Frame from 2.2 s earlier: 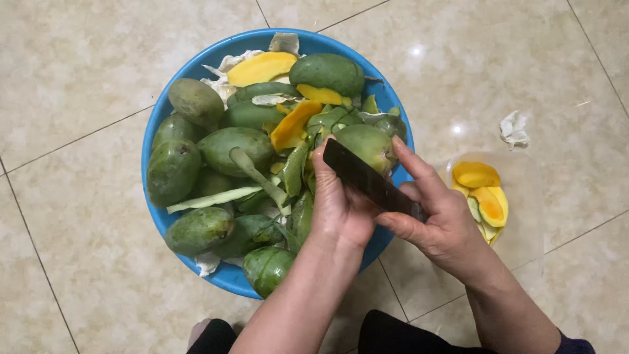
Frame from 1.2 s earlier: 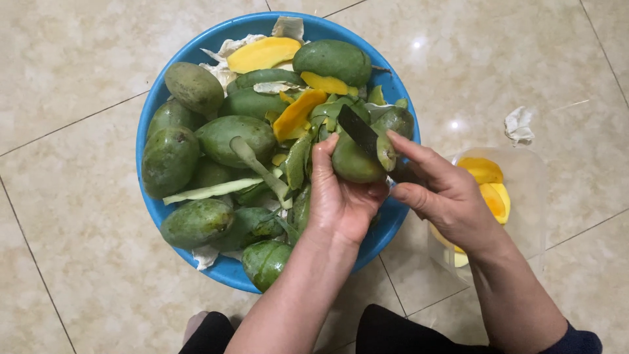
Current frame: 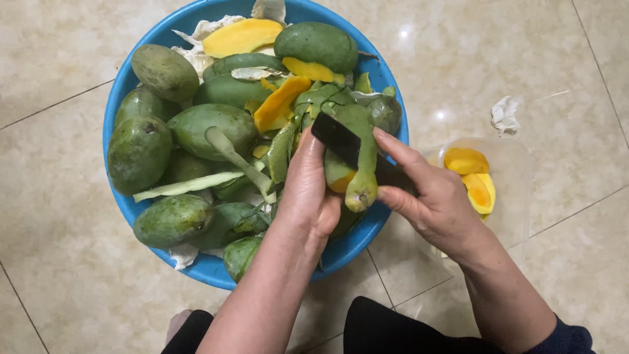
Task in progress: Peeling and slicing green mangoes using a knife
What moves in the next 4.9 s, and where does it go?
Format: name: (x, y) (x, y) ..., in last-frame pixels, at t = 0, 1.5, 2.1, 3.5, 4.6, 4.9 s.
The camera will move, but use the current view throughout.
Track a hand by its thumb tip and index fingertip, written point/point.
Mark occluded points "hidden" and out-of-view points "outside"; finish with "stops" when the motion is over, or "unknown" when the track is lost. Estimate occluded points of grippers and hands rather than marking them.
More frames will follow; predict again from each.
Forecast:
green mango with yellow flesh: (349, 157) (333, 185) (325, 192) (296, 136) (316, 158) (334, 168)
black-bladed knife: (362, 154) (372, 155) (375, 153) (338, 195) (355, 172) (348, 146)
left hand: (324, 124)/(340, 117) (310, 164)/(334, 136) (311, 175)/(326, 160) (264, 110)/(291, 100) (291, 131)/(313, 128) (310, 144)/(324, 143)
right hand: (375, 197)/(379, 136) (392, 174)/(369, 138) (392, 177)/(358, 143) (354, 226)/(353, 155) (367, 204)/(371, 140) (362, 189)/(360, 128)

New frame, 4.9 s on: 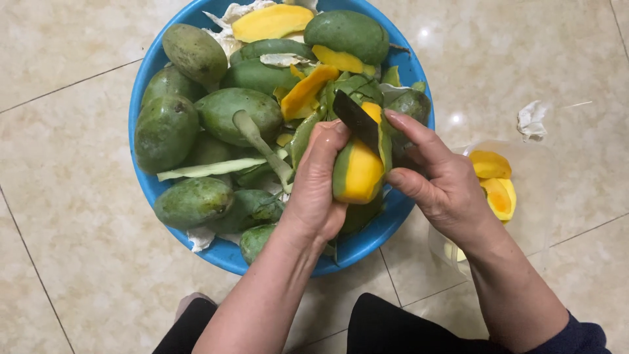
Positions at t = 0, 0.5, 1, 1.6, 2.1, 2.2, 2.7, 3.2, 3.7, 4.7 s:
green mango with yellow flesh: (360, 157) (359, 162) (332, 150) (316, 128) (330, 127) (333, 125) (338, 132) (351, 147) (352, 146) (289, 126)
black-bladed knife: (376, 136) (390, 125) (381, 85) (381, 159) (362, 176) (358, 169) (375, 177) (358, 125) (364, 106) (395, 63)
left hand: (338, 130)/(350, 131) (340, 141)/(358, 125) (299, 126)/(345, 115) (280, 110)/(309, 86) (299, 112)/(322, 100) (301, 112)/(328, 103) (310, 114)/(331, 93) (328, 122)/(344, 94) (327, 129)/(344, 108) (233, 113)/(318, 69)
right hand: (388, 180)/(389, 118) (409, 160)/(388, 111) (402, 139)/(388, 103) (393, 204)/(394, 119) (375, 200)/(379, 138) (369, 197)/(372, 132) (387, 211)/(388, 143) (375, 171)/(376, 105) (388, 158)/(384, 99) (409, 116)/(391, 106)

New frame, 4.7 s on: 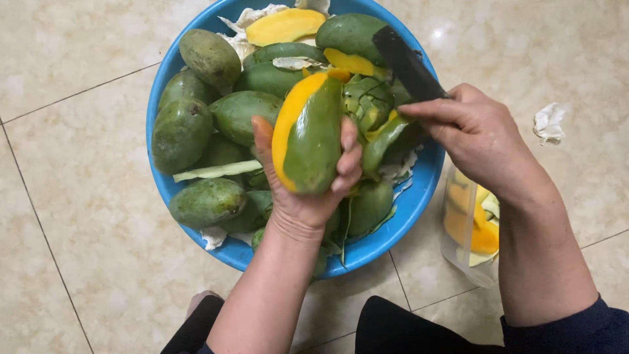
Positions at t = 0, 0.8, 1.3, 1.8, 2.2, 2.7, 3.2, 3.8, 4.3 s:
green mango with yellow flesh: (308, 133) (344, 129) (348, 133) (367, 137) (369, 144) (373, 152) (388, 167) (353, 142) (361, 141)
black-bladed knife: (413, 72) (386, 180) (380, 181) (370, 168) (390, 162) (397, 137) (427, 113) (455, 113) (387, 206)
left hand: (256, 119)/(337, 78) (308, 109)/(337, 97) (319, 116)/(346, 109) (349, 128)/(363, 92) (349, 131)/(359, 116) (349, 135)/(366, 118) (359, 146)/(402, 124) (323, 121)/(362, 110) (334, 120)/(365, 114)
right hand: (426, 123)/(407, 113) (399, 216)/(405, 145) (391, 208)/(401, 144) (378, 205)/(396, 133) (399, 201)/(411, 135) (410, 179)/(417, 121) (433, 141)/(434, 90) (448, 151)/(476, 87) (395, 239)/(398, 173)

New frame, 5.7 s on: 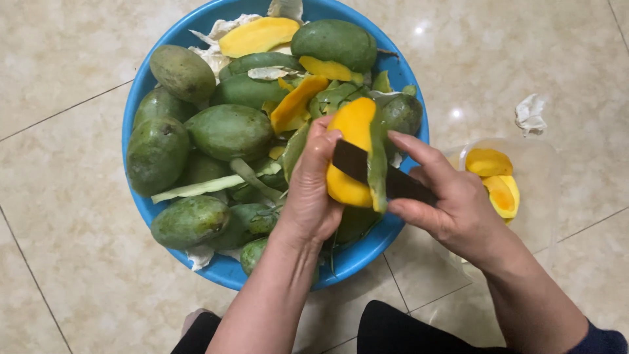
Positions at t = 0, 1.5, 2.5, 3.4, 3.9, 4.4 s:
green mango with yellow flesh: (355, 152) (342, 166) (333, 142) (348, 147) (351, 159) (344, 161)
black-bladed knife: (385, 177) (395, 102) (345, 200) (367, 173) (373, 165) (387, 153)
left hand: (334, 136)/(348, 121) (323, 140)/(361, 122) (307, 123)/(331, 119) (323, 128)/(334, 121) (333, 134)/(341, 126) (327, 135)/(337, 124)
right hand: (391, 211)/(396, 139) (409, 146)/(415, 73) (358, 227)/(355, 157) (382, 211)/(379, 142) (386, 200)/(382, 127) (396, 189)/(395, 126)

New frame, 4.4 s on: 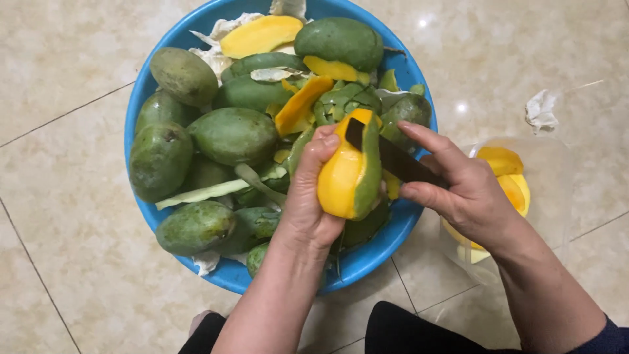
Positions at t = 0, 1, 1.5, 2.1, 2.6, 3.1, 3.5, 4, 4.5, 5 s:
green mango with yellow flesh: (350, 167) (338, 158) (339, 151) (342, 150) (351, 156) (356, 147) (360, 156) (357, 157) (363, 158) (372, 180)
black-bladed knife: (395, 158) (435, 92) (361, 208) (380, 199) (382, 182) (389, 176) (391, 166) (409, 153) (428, 163) (395, 125)
left hand: (333, 140)/(342, 128) (309, 124)/(339, 101) (314, 125)/(337, 110) (322, 128)/(344, 109) (337, 138)/(364, 103) (339, 139)/(353, 106) (345, 137)/(358, 114) (340, 148)/(353, 115) (347, 149)/(365, 117) (359, 164)/(380, 135)
right hand: (404, 196)/(403, 130) (439, 140)/(445, 62) (377, 242)/(364, 170) (392, 229)/(394, 155) (398, 217)/(387, 148) (400, 213)/(406, 132) (401, 200)/(401, 128) (417, 188)/(417, 127) (438, 196)/(422, 134) (407, 170)/(393, 109)

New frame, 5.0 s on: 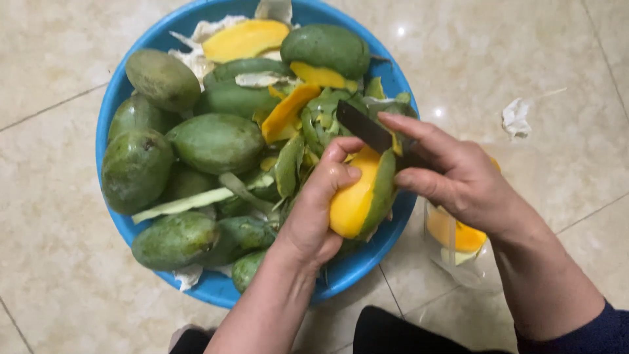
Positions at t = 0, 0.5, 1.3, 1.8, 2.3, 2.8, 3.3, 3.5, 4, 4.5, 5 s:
green mango with yellow flesh: (363, 193) (375, 198) (342, 146) (342, 147) (340, 148) (346, 155) (342, 152) (343, 154) (356, 169) (368, 181) (372, 195)
black-bladed knife: (385, 138) (434, 162) (386, 208) (358, 191) (384, 196) (394, 178) (403, 189) (398, 187) (378, 151) (390, 146) (410, 156)
left hand: (350, 177)/(369, 147) (358, 186)/(393, 158) (313, 126)/(329, 106) (318, 137)/(332, 107) (317, 136)/(334, 102) (334, 146)/(339, 87) (316, 134)/(329, 108) (319, 136)/(330, 114) (338, 141)/(350, 128) (359, 157)/(366, 139) (364, 165)/(378, 157)
right hand: (399, 183)/(383, 121) (414, 139)/(395, 99) (399, 243)/(392, 172) (374, 222)/(366, 159) (396, 230)/(402, 145) (400, 214)/(403, 136) (413, 225)/(403, 153) (403, 219)/(398, 153) (387, 193)/(383, 124) (397, 185)/(391, 119) (428, 176)/(394, 130)

